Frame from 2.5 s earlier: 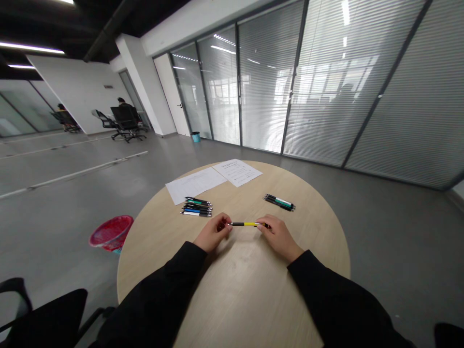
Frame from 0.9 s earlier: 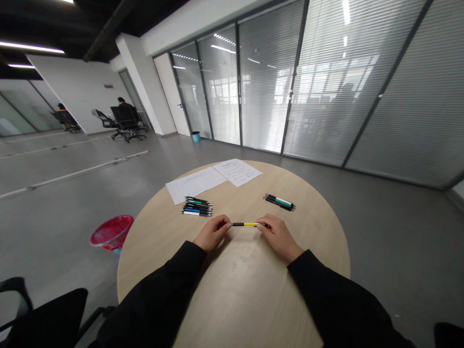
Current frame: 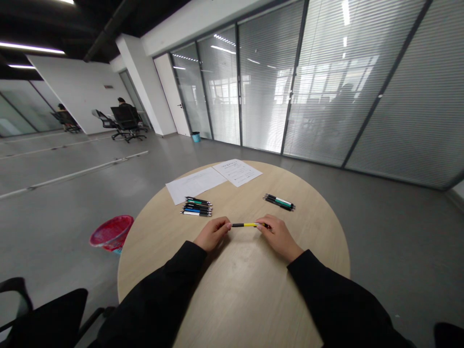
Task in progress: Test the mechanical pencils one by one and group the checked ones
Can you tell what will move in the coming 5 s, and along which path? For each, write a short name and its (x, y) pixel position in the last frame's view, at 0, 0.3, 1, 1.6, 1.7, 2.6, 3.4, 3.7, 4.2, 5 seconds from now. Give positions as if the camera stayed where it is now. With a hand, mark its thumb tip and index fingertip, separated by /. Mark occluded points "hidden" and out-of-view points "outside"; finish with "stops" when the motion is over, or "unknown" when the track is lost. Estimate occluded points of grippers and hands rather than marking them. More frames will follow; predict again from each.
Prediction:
left hand: (233, 224)/(227, 233) (233, 225)/(228, 232) (233, 225)/(228, 233) (229, 222)/(225, 228) (228, 223)/(225, 228) (227, 223)/(225, 220) stops
right hand: (258, 225)/(254, 227) (258, 225)/(255, 226) (258, 225)/(254, 223) (262, 222)/(259, 219) (262, 222)/(260, 220) (263, 221)/(260, 220) (264, 220)/(262, 220) stops

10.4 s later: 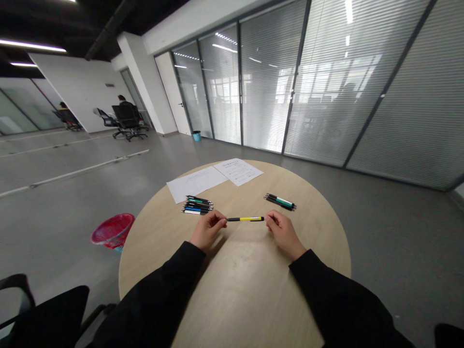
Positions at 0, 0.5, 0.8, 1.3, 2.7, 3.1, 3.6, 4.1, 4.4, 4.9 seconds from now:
yellow and black mechanical pencil: (244, 219) (245, 219) (245, 219) (245, 220) (243, 226) (248, 220) (278, 207) stops
right hand: (266, 217)/(267, 224) (266, 216)/(267, 225) (265, 217)/(267, 226) (266, 217)/(268, 227) (260, 232)/(259, 233) (266, 225)/(265, 226) (292, 214)/(290, 214) (290, 212)/(288, 213) (291, 212)/(289, 210) (292, 212)/(292, 211)

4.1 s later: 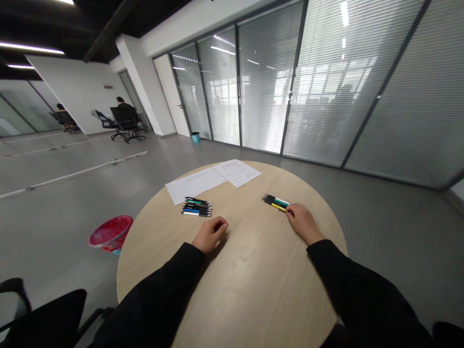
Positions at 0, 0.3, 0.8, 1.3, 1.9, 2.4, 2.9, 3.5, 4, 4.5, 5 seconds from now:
white and black mechanical pencil: (196, 215) (196, 215) (196, 215) (196, 215) (196, 215) (193, 213) (190, 215) (184, 232) (193, 226) (225, 223) (237, 219)
left hand: (229, 225)/(227, 230) (229, 226)/(227, 231) (230, 226)/(228, 231) (229, 226)/(228, 231) (216, 223)/(219, 224) (208, 216)/(211, 217) (207, 216)/(210, 215) (206, 218)/(208, 218) (215, 221)/(218, 223) (228, 224)/(230, 225) (225, 217)/(222, 218)
right hand: (289, 213)/(286, 214) (290, 212)/(287, 211) (291, 212)/(290, 211) (290, 213)/(291, 212) (275, 222)/(273, 224) (243, 236)/(241, 239) (244, 234)/(243, 237) (245, 232)/(244, 235) (245, 231)/(244, 235) (250, 225)/(246, 224) (253, 221)/(249, 219)

